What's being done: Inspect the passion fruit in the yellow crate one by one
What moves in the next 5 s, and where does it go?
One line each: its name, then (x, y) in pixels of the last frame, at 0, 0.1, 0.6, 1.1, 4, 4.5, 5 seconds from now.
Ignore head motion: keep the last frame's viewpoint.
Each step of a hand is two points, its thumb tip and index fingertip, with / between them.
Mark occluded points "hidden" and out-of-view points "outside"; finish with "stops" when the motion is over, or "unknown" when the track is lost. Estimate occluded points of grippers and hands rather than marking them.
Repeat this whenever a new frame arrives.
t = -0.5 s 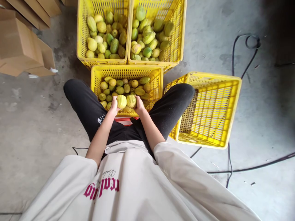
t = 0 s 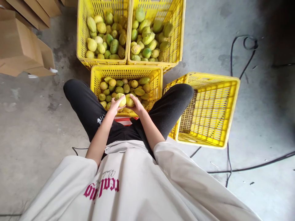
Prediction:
round pale yellow passion fruit: (121, 100) (121, 100) (121, 100) (121, 101) (110, 12) stops
yellow-green oval passion fruit: (130, 101) (130, 101) (130, 100) (131, 100) (162, 43) stops
bright yellow passion fruit: hidden hidden hidden hidden (119, 108) (120, 97) (118, 93)
wrinkled green passion fruit: hidden hidden hidden hidden (134, 98) (131, 93) hidden
left hand: (124, 95)/(120, 96) (123, 95)/(120, 96) (118, 94)/(119, 96) (124, 93)/(119, 97) (121, 108)/(117, 104) (125, 89)/(121, 92) (111, 81)/(117, 84)
right hand: (128, 93)/(129, 96) (128, 94)/(129, 96) (133, 95)/(130, 96) (129, 90)/(129, 95) (130, 100)/(134, 97) (127, 90)/(132, 91) unknown

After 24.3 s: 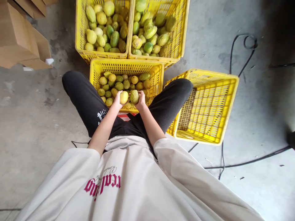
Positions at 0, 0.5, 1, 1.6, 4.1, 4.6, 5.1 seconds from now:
left hand: (122, 90)/(124, 90) (122, 88)/(125, 91) (121, 87)/(123, 90) (117, 82)/(122, 86) (121, 89)/(122, 91) unknown
right hand: (136, 87)/(134, 91) (135, 85)/(134, 93) (134, 82)/(133, 91) (139, 80)/(135, 89) (136, 91)/(133, 93) (134, 89)/(133, 92) (136, 87)/(132, 90)

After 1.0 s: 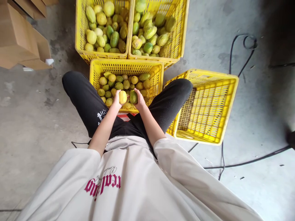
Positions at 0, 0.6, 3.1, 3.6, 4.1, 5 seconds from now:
left hand: (121, 88)/(123, 90) (117, 82)/(122, 86) (121, 89)/(122, 91) unknown
right hand: (134, 82)/(133, 91) (139, 80)/(135, 89) (136, 91)/(134, 93) (134, 89)/(133, 93) (136, 87)/(132, 90) (138, 80)/(134, 89)

